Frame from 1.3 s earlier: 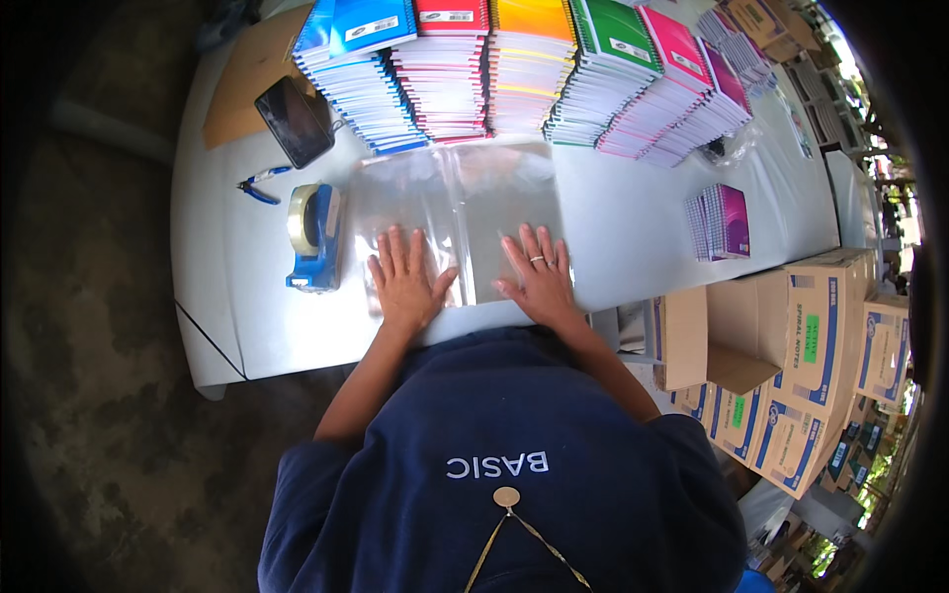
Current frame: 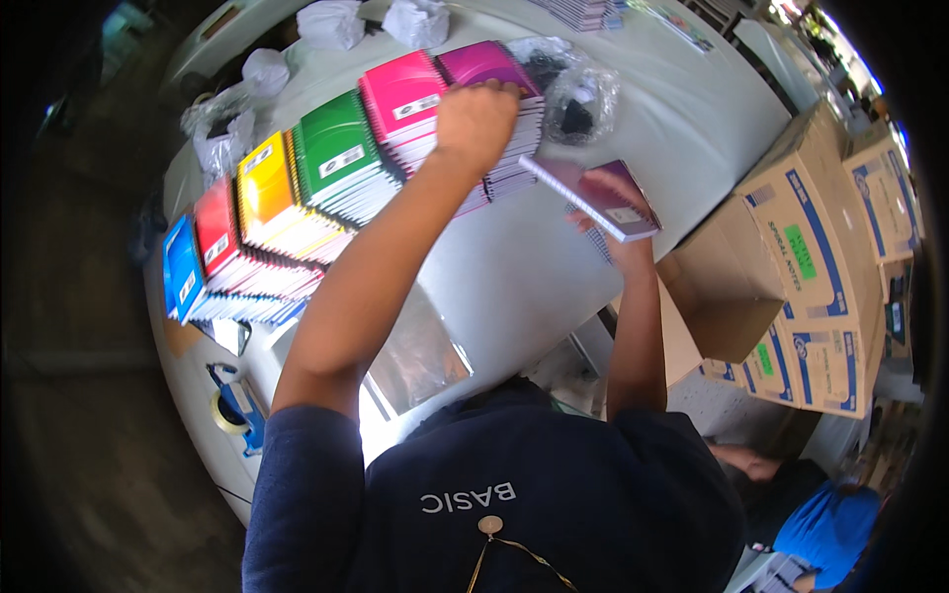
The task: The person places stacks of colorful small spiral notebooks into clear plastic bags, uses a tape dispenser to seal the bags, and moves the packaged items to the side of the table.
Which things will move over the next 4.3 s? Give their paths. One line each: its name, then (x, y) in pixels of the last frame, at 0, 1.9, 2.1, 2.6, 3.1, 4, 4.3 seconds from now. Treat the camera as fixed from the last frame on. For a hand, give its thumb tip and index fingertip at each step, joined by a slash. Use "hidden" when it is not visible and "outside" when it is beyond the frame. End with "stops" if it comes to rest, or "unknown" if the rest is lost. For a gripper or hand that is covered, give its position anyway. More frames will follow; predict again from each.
stack of colorful spiral notebooks: (596, 199) (430, 301) (420, 273) (422, 294) (406, 300) (439, 272) (451, 278)
pink spiral notebook: hidden hidden hidden hidden hidden (384, 107) (402, 92)
left hand: (513, 110)/(503, 95) (312, 218)/(311, 182) (338, 193)/(331, 167) (266, 226)/(262, 189) (371, 330)/(324, 282) (402, 176)/(366, 118) (406, 126)/(398, 104)
right hand: (589, 205)/(584, 172) (443, 282)/(414, 289) (444, 261)/(411, 263) (451, 285)/(414, 290) (401, 332)/(388, 286) (446, 272)/(437, 251) (465, 263)/(446, 250)

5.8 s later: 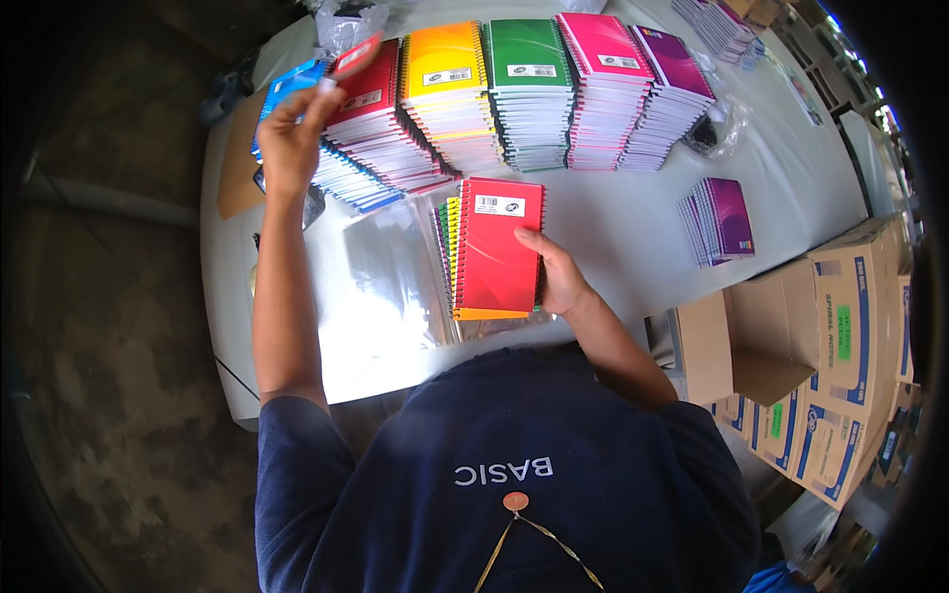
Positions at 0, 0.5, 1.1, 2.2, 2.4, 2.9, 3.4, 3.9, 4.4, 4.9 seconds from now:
stack of colorful spiral notebooks: (497, 248) (482, 275) (470, 278) (435, 280) (446, 285) (430, 256) stops
left hand: (329, 97)/(327, 89) (434, 267)/(403, 212) (480, 304)/(461, 271) (430, 309)/(414, 255) (446, 307)/(426, 259) (437, 284)/(430, 274) (422, 260)/(400, 229) (393, 288)/(374, 269) (388, 281)/(359, 269) (393, 294)/(397, 287)
right hand: (519, 230)/(490, 223) (493, 276)/(481, 236) (473, 302)/(484, 255) (452, 312)/(457, 241) (443, 317)/(457, 253) (434, 273)/(464, 263) (455, 250)/(466, 222) (514, 265)/(518, 243) (521, 246)/(529, 237) (495, 255)/(499, 254)

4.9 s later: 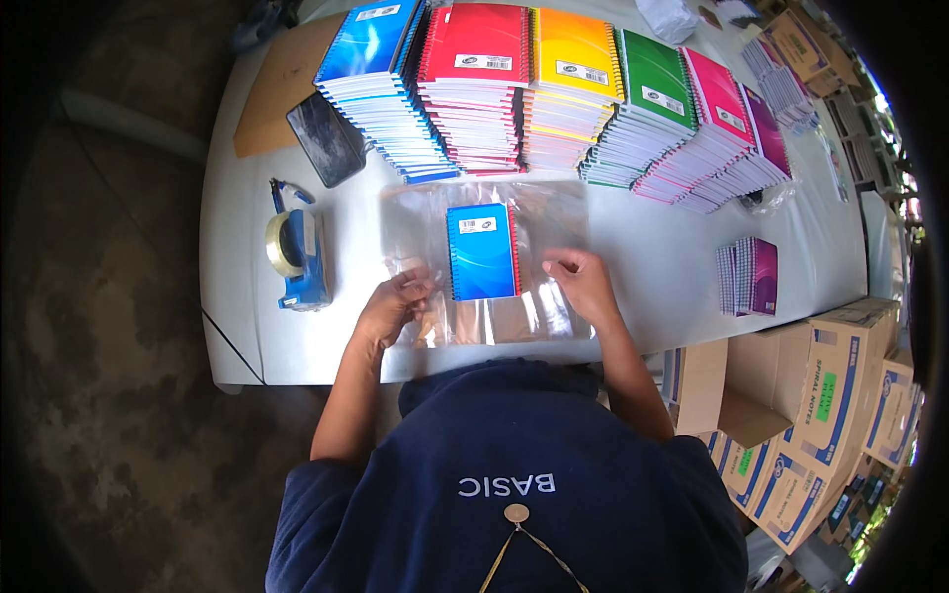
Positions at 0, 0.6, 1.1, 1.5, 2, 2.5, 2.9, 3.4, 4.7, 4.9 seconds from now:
left hand: (430, 280)/(430, 273) (437, 271)/(427, 282) (497, 289)/(488, 239) (476, 261)/(469, 215) (348, 284)/(332, 268) (272, 291)/(291, 297) (335, 235)/(349, 234) (434, 228)/(419, 229) (456, 231)/(448, 220) (457, 230)/(447, 220)
right hand: (546, 261)/(547, 260) (528, 255)/(535, 263) (489, 274)/(493, 278) (481, 276)/(488, 274) (490, 276)/(490, 286) (496, 274)/(478, 229) (494, 273)/(475, 219) (470, 263)/(483, 185) (497, 257)/(501, 252) (492, 260)/(499, 246)

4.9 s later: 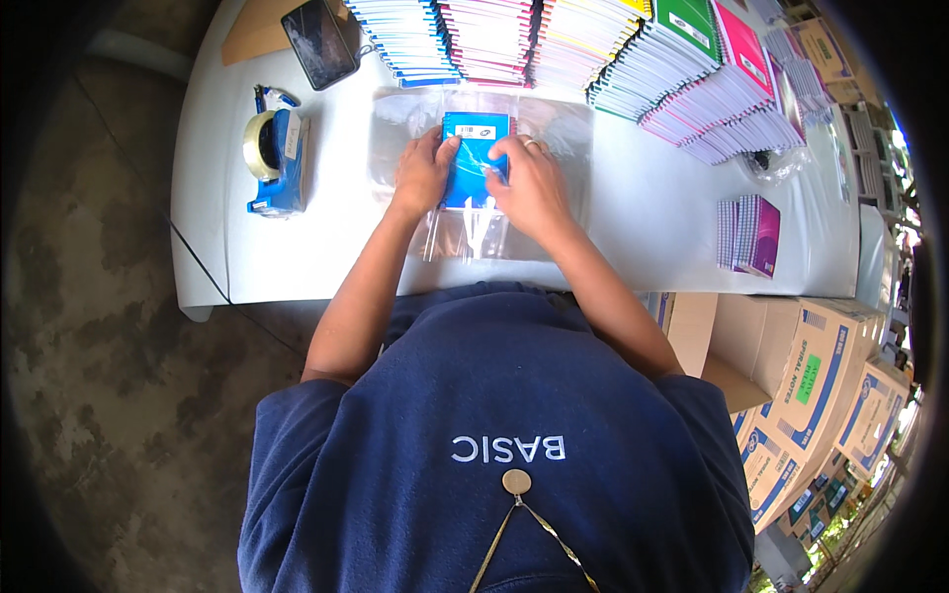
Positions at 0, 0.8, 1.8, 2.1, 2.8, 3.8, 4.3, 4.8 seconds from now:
stack of colorful spiral notebooks: (477, 160) (484, 165) (484, 162) (484, 161) (500, 153) (486, 157) (500, 151) (486, 158)
clear plastic wrapping sheet: (474, 178) (484, 178) (501, 178) (502, 175) stops
pink spiral notebook: hidden hidden hidden hidden (536, 127) (514, 143) (532, 141) (534, 134)
left hand: (453, 140)/(442, 132) (474, 143)/(444, 134) unknown
right hand: (490, 168)/(499, 155) (533, 160)/(528, 161) (542, 162)/(538, 166) (573, 159)/(568, 159) (529, 146)/(552, 116) (563, 138)/(575, 132) (521, 143)/(551, 126) (492, 161)/(560, 113)

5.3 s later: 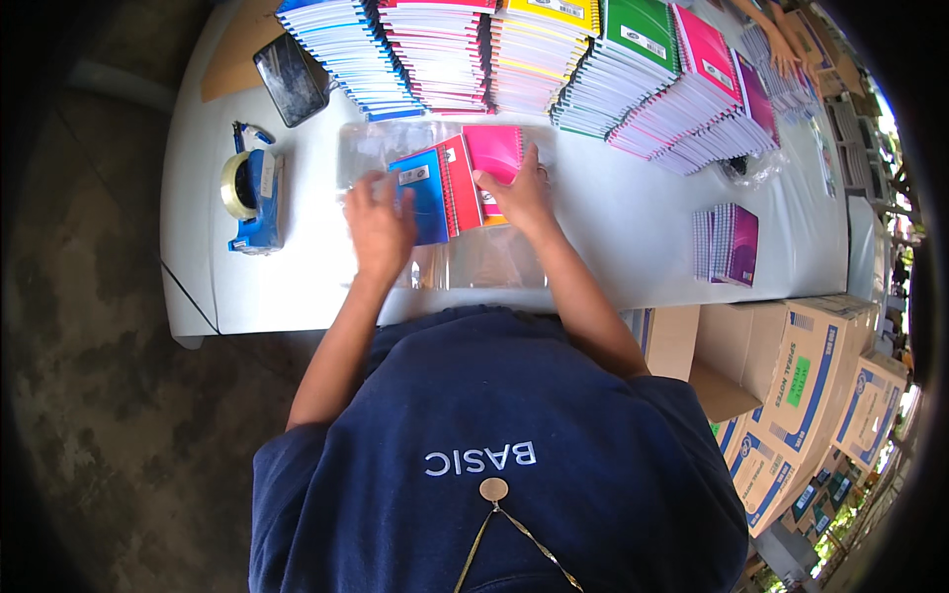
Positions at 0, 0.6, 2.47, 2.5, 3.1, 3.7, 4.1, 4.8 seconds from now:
stack of colorful spiral notebooks: (452, 187) (465, 180) (549, 177) (546, 180) (524, 204) (512, 195) (465, 221) (442, 207)
pink spiral notebook: (495, 163) (498, 164) (609, 187) (607, 188) hidden hidden hidden hidden
blue spiral notebook: hidden hidden outside outside (505, 182) (522, 192) hidden hidden
left hand: (408, 194)/(396, 173) (456, 203)/(429, 170) outside outside (516, 218)/(545, 219) (291, 10)/outside (433, 234)/(398, 155) (445, 239)/(420, 195)
right hand: (472, 176)/(534, 149) (473, 161)/(487, 156) (568, 192)/(573, 164) (569, 192)/(576, 162) (537, 195)/(517, 171) (544, 185)/(512, 167) (466, 252)/(481, 179) (444, 224)/(465, 201)

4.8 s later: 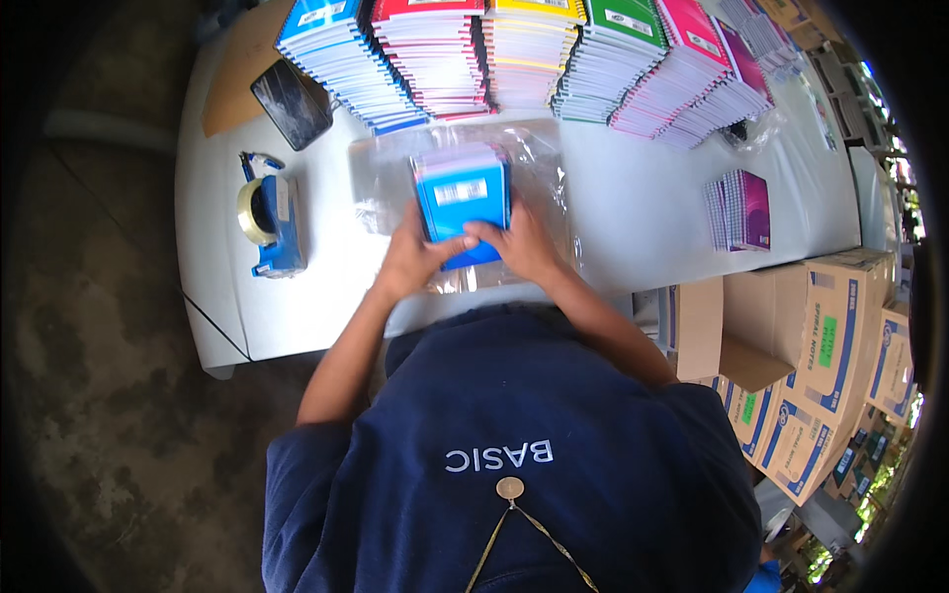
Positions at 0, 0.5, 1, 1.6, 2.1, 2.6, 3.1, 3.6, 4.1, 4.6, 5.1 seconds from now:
left hand: (469, 239)/(439, 200) (428, 176)/(404, 159) (379, 217)/(352, 199) (389, 222)/(393, 232) (454, 211)/(445, 213) (450, 208)/(449, 205) (421, 201)/(429, 201) (461, 214)/(453, 214) (510, 241)/(478, 174) (426, 238)/(417, 198) (430, 193)/(420, 181)
right hand: (467, 224)/(484, 200) (477, 188)/(500, 175) (558, 200)/(568, 193) (520, 192)/(523, 201) (468, 201)/(477, 207) (460, 209)/(471, 212) (468, 218)/(459, 205) (469, 212)/(442, 160) (472, 201)/(448, 134) (457, 208)/(454, 162) (456, 181)/(486, 164)

